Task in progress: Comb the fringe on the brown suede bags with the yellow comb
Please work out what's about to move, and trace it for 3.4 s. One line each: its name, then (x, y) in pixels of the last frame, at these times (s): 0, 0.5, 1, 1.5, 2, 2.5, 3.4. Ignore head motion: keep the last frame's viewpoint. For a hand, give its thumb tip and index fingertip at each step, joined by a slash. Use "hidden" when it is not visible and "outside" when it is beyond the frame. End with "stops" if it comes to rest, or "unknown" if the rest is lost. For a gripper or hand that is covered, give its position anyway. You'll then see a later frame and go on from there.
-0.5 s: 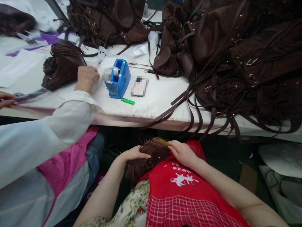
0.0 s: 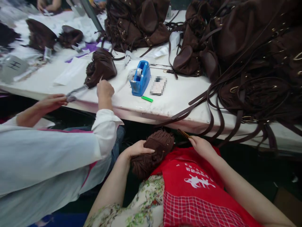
yellow comb: (184, 134) (199, 132) (215, 129) (205, 122) (177, 141) (177, 134) (175, 139)
brown suede fringed bag: (152, 153) (152, 131) (186, 151) (183, 152) (165, 155) (170, 153) (161, 151)
left hand: (154, 154)/(155, 149) (154, 144)/(149, 135) (180, 171)/(175, 168) (182, 153)/(187, 139) (172, 146)/(169, 140) (173, 150)/(174, 146) (156, 143)/(158, 142)
right hand: (189, 139)/(188, 139) (188, 143)/(188, 135) (203, 144)/(199, 136) (199, 143)/(191, 133) (188, 146)/(185, 147) (186, 140)/(183, 138) (186, 142)/(180, 137)

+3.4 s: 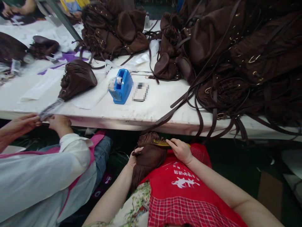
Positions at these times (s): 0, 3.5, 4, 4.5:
yellow comb: (161, 143) hidden (218, 143) (222, 144)
brown suede fringed bag: (226, 96) (226, 96) (223, 98) (221, 100)
left hand: (143, 149)/(145, 148) (198, 74)/(192, 77) unknown

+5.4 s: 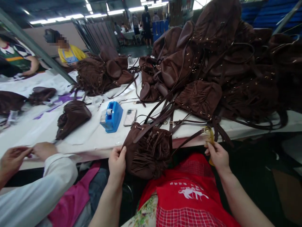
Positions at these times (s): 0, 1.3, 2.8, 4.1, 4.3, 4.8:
yellow comb: (209, 137) (151, 160) (153, 179) (163, 168) (161, 166) (162, 162)
brown suede fringed bag: (147, 151) (153, 192) (157, 185) (157, 184) (157, 184) (161, 182)
left hand: (127, 147)/(125, 150) (152, 208)/(155, 198) (146, 187)/(152, 177) unknown
right hand: (208, 144)/(206, 145) (157, 165)/(156, 167) (163, 182)/(157, 177) (169, 173)/(166, 167) (167, 170)/(166, 167) (171, 165)/(165, 159)

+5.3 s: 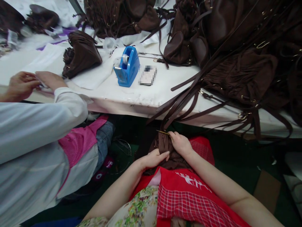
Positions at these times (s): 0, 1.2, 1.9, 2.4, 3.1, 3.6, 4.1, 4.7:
yellow comb: (164, 132) (181, 133) (185, 134) (172, 130) (175, 133) (182, 132) (184, 138) (187, 147)
brown suede fringed bag: (166, 153) (168, 147) (169, 148) (168, 148) (173, 150) (174, 148) (177, 151) (177, 148)
left hand: (170, 153)/(167, 163) (164, 146)/(166, 142) (162, 142)/(162, 142) (173, 154)/(180, 148) (186, 156)/(186, 157) (186, 156)/(184, 157) (184, 161)/(184, 165) (179, 135)/(181, 142)
right hand: (171, 137)/(169, 134) (188, 139)/(184, 137) (195, 142)/(190, 135) (183, 136)/(177, 130) (180, 138)/(180, 138) (186, 138)/(187, 138) (198, 135)/(197, 138) (197, 153)/(193, 153)

